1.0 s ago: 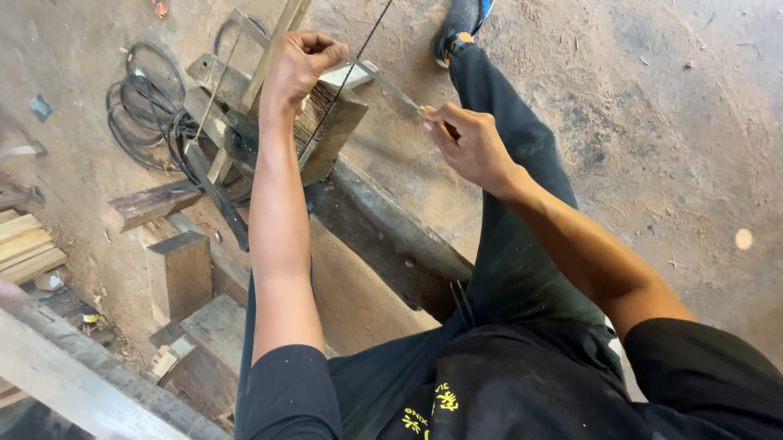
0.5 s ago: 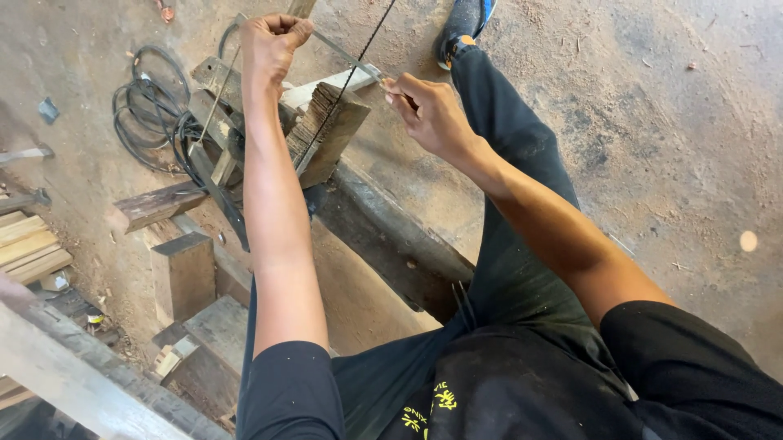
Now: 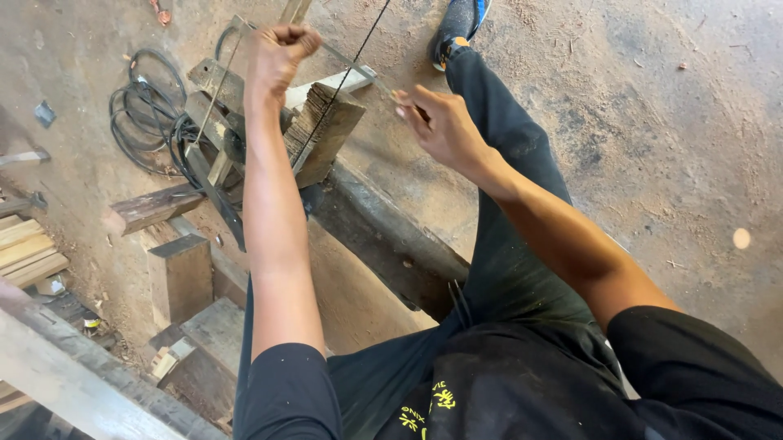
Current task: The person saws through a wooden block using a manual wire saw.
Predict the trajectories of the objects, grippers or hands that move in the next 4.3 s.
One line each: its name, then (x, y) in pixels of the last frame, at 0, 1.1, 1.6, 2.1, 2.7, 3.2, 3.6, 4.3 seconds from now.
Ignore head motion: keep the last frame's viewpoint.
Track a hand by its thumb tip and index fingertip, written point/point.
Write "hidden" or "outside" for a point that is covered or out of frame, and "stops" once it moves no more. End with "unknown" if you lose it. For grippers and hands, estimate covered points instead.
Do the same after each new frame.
slim metal hand file: (363, 71) (343, 52) (381, 84) (343, 57) (388, 93) (342, 61) (339, 57) (363, 74)
left hand: (323, 41)/(317, 34) (303, 20)/(298, 16) (341, 52)/(335, 50) (309, 27)/(303, 23) (348, 62)/(343, 59) (310, 32)/(304, 30) (300, 24)/(296, 18) (325, 48)/(319, 45)
right hand: (397, 111)/(395, 102) (380, 93)/(379, 86) (418, 120)/(417, 114) (379, 95)/(382, 92) (426, 131)/(426, 127) (381, 102)/(383, 98) (378, 97)/(377, 91) (402, 114)/(401, 108)

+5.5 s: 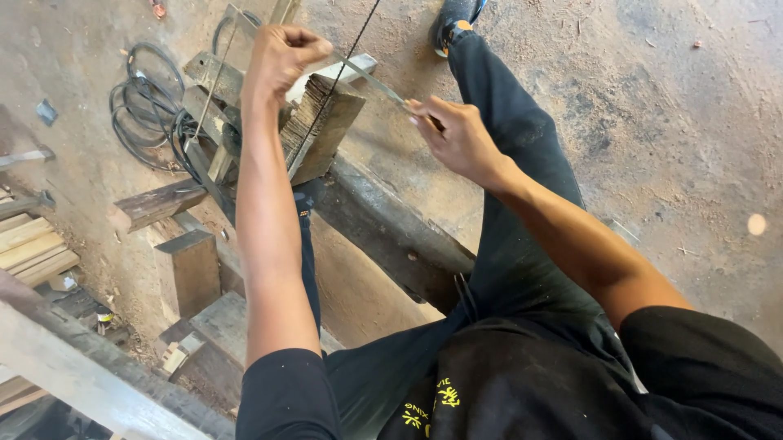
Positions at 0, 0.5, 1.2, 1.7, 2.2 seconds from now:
slim metal hand file: (373, 82) (334, 57) (375, 86) (342, 64) (340, 67)
left hand: (330, 52)/(324, 47) (294, 30)/(288, 22) (335, 55)/(329, 52) (303, 37)/(298, 31) (299, 40)/(293, 35)
right hand: (411, 119)/(410, 115) (371, 96)/(369, 86) (415, 121)/(418, 122) (379, 104)/(382, 100) (377, 109)/(378, 103)

